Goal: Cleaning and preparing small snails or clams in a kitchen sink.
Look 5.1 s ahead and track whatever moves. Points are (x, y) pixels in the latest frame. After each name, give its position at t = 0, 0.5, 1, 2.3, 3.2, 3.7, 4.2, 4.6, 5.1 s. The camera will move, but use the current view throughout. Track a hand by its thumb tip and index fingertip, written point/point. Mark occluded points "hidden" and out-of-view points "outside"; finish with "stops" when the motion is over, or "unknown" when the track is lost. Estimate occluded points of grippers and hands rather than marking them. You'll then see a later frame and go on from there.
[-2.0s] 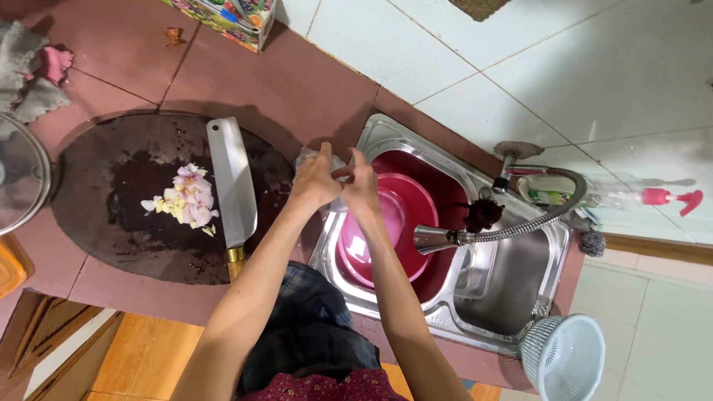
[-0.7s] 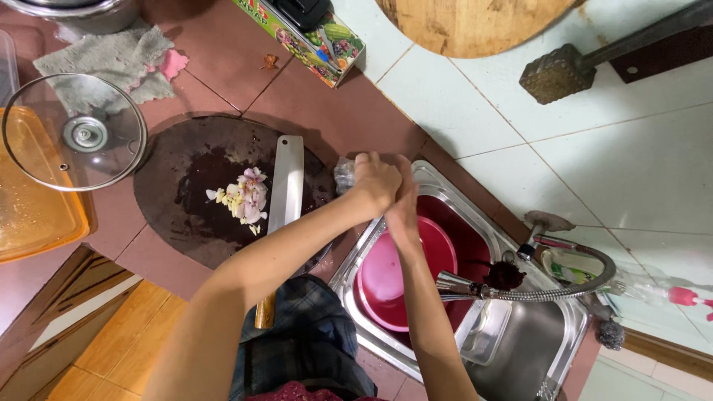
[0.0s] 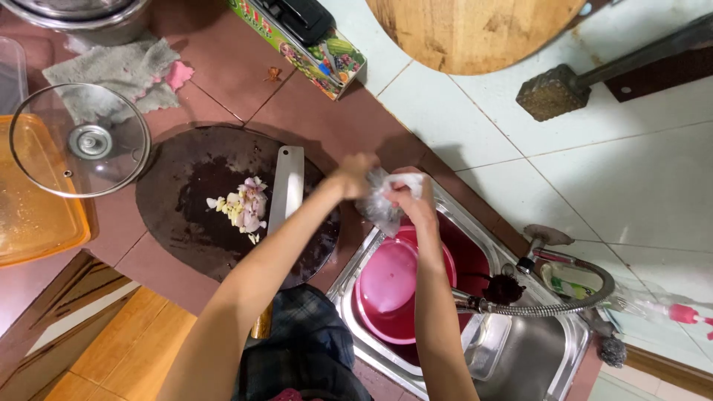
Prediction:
clear crinkled plastic bag: (385, 198) (367, 185) (382, 166) (374, 172) (365, 200) (370, 203) (376, 205) (376, 209) (365, 206)
left hand: (371, 187)/(378, 168) (362, 182)/(370, 163) (354, 170)/(358, 151) (375, 184)/(379, 180) (371, 217)/(377, 203) (382, 208)/(384, 206) (390, 213)/(391, 198) (385, 211)/(390, 194) (396, 199)/(403, 173)
right hand: (388, 194)/(394, 178) (380, 188)/(391, 161) (370, 189)/(370, 176) (369, 181)/(370, 182) (380, 216)/(379, 209) (384, 210)/(380, 204) (399, 216)/(393, 207) (397, 211)/(394, 208) (371, 206)/(377, 188)

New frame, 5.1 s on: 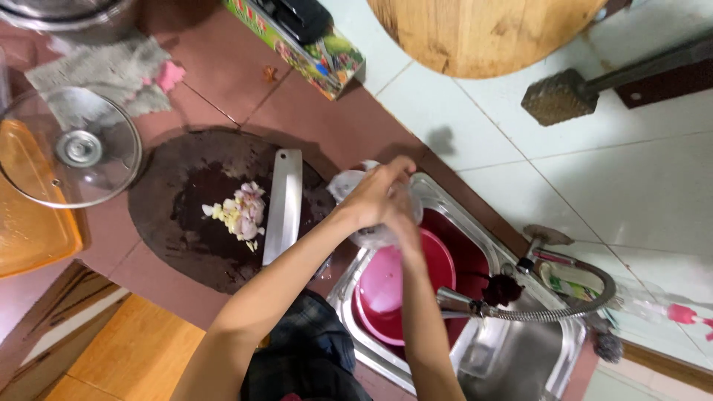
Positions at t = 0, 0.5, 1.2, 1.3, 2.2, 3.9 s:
clear crinkled plastic bag: (373, 206) (422, 238) (447, 234) (437, 234) (351, 175) (351, 175)
thin whitish plastic bag: hidden hidden (448, 262) (458, 276) (445, 352) (383, 292)
pile of small snails: hidden (411, 272) (456, 280) (465, 301) (446, 390) hidden
left hand: (405, 201)/(413, 174) (370, 211)/(388, 191) (404, 286)/(416, 258) (372, 261)/(383, 248) (419, 316)/(421, 319) (388, 289)/(383, 287)
right hand: (378, 205)/(384, 186) (473, 259)/(481, 251) (483, 272)/(495, 247) (510, 292)/(515, 261) (490, 351)/(479, 332) (356, 290)/(359, 281)

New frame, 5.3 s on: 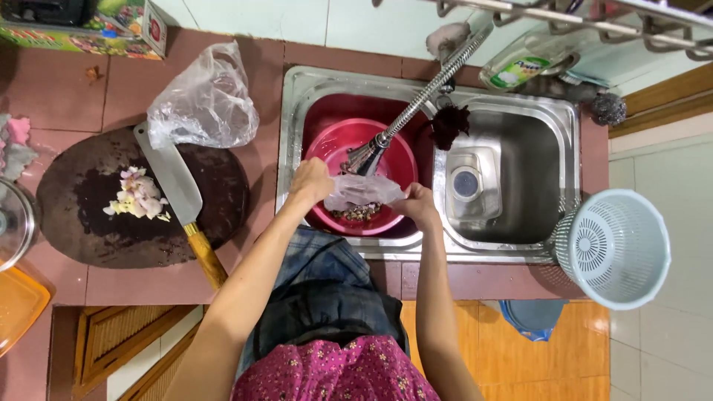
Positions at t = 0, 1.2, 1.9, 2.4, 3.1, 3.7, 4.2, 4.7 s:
thin whitish plastic bag: (363, 192) (378, 197) (372, 193) (372, 206) (371, 205) (376, 194) (396, 203) (438, 195)
flexible metal faucet hose: (419, 102) (419, 102) (419, 102) (419, 102) (419, 102) (419, 102) (419, 102) (388, 74)
left hand: (327, 184)/(327, 181) (354, 196)/(352, 187) (363, 200)/(361, 195) (358, 190)/(353, 193) (350, 187)/(345, 176) (380, 226)/(386, 222) (341, 206)/(346, 208) (349, 161)/(342, 135)
right hand: (392, 205)/(406, 200) (421, 194)/(427, 188) (379, 203)/(376, 197) (390, 196)/(392, 198) (394, 183)/(390, 195) (398, 191)/(391, 188) (416, 193)/(414, 190) (465, 198)/(455, 186)

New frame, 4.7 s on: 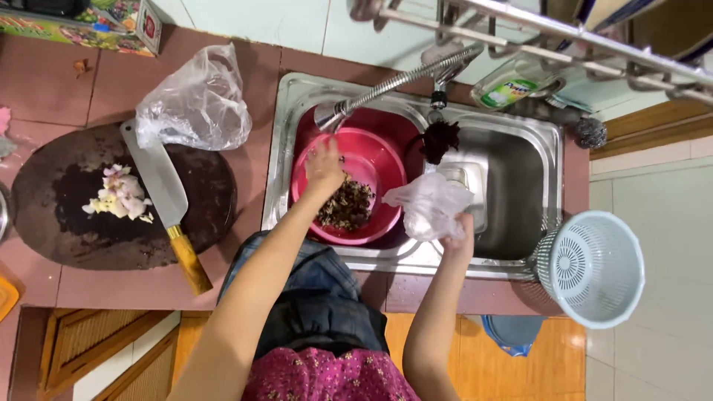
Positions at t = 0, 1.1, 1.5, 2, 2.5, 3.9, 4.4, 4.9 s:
clear crinkled plastic bag: (198, 106) (198, 106) (198, 106) (203, 108) (226, 128) (517, 367) (575, 377) (613, 367)
thin whitish plastic bag: (430, 204) (415, 222) (367, 197) (293, 165) (232, 129) (535, 381) (598, 387) (638, 377)
flexible metal faucet hose: (390, 84) (393, 99) stops
left hand: (346, 166)/(340, 140) (375, 206)/(375, 194) (365, 187)/(363, 175) (224, 104)/(181, 71) (220, 136)/(221, 116) (518, 393)/(524, 373) (586, 399)/(595, 390) (619, 389)/(630, 383)
right hand: (456, 207)/(447, 195) (435, 195)/(431, 188) (421, 200)/(400, 190) (327, 173)/(318, 153) (228, 151)/(235, 142) (525, 391)/(534, 381) (582, 397)/(585, 383) (614, 378)/(623, 371)

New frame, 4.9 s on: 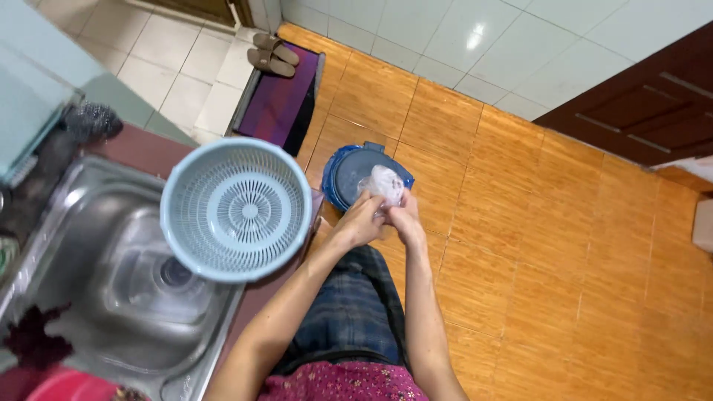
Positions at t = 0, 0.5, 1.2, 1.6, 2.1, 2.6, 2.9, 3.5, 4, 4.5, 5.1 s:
clear crinkled plastic bag: (382, 187) (357, 169) hidden hidden hidden hidden hidden hidden hidden hidden hidden
thin whitish plastic bag: (385, 185) (356, 171) hidden hidden hidden hidden hidden hidden hidden hidden hidden
clear rectangular plastic container: (154, 271) (154, 271) (154, 271) (154, 271) (167, 254) (125, 290) (121, 274) outside outside outside outside
left hand: (383, 221)/(383, 202) (345, 166)/(346, 162) (292, 150)/(293, 142) (183, 279)/(173, 271) outside outside outside outside outside outside outside
right hand: (383, 205)/(382, 188) (348, 191)/(353, 181) (331, 153)/(321, 153) (237, 247)/(222, 252) (186, 244)/(194, 238) (194, 284)/(197, 294) (189, 278)/(186, 291) (156, 347)/(171, 345) outside outside/(4, 289) outside

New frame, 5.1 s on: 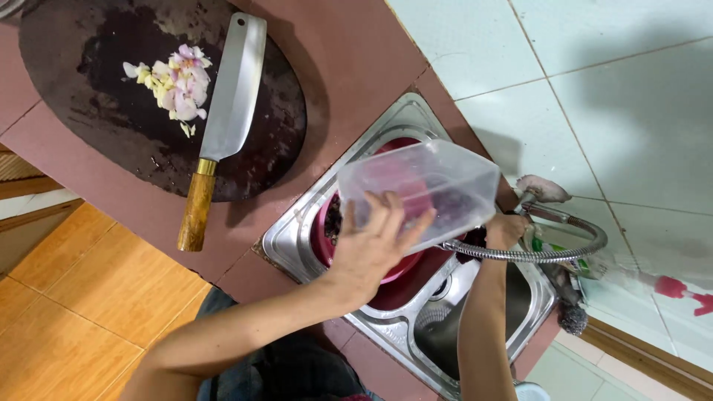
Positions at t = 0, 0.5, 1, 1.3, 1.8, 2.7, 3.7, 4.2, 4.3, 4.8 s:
pile of small snails: (334, 218) (334, 218) (355, 232) (355, 221) (360, 223) (360, 222) (355, 222) stops
clear rectangular plastic container: (421, 196) (406, 115) (388, 84) (391, 75) stops
left hand: (377, 249)/(429, 206) (393, 197)/(357, 124) (355, 131)/(315, 92) (293, 234)/(299, 202) (289, 245)/(294, 225) (378, 227)/(370, 214) (371, 232)/(365, 223) (372, 233)/(361, 218) (371, 232)/(364, 216) (361, 228)/(358, 228)
right hand: (487, 204)/(516, 227) (494, 221)/(519, 227) (348, 238)/(361, 223) (367, 200)/(374, 188) (357, 224)/(379, 209) (377, 211)/(372, 212) (370, 225)/(365, 218) (383, 227)/(372, 215) (386, 224)/(376, 212) (367, 229)/(361, 225)

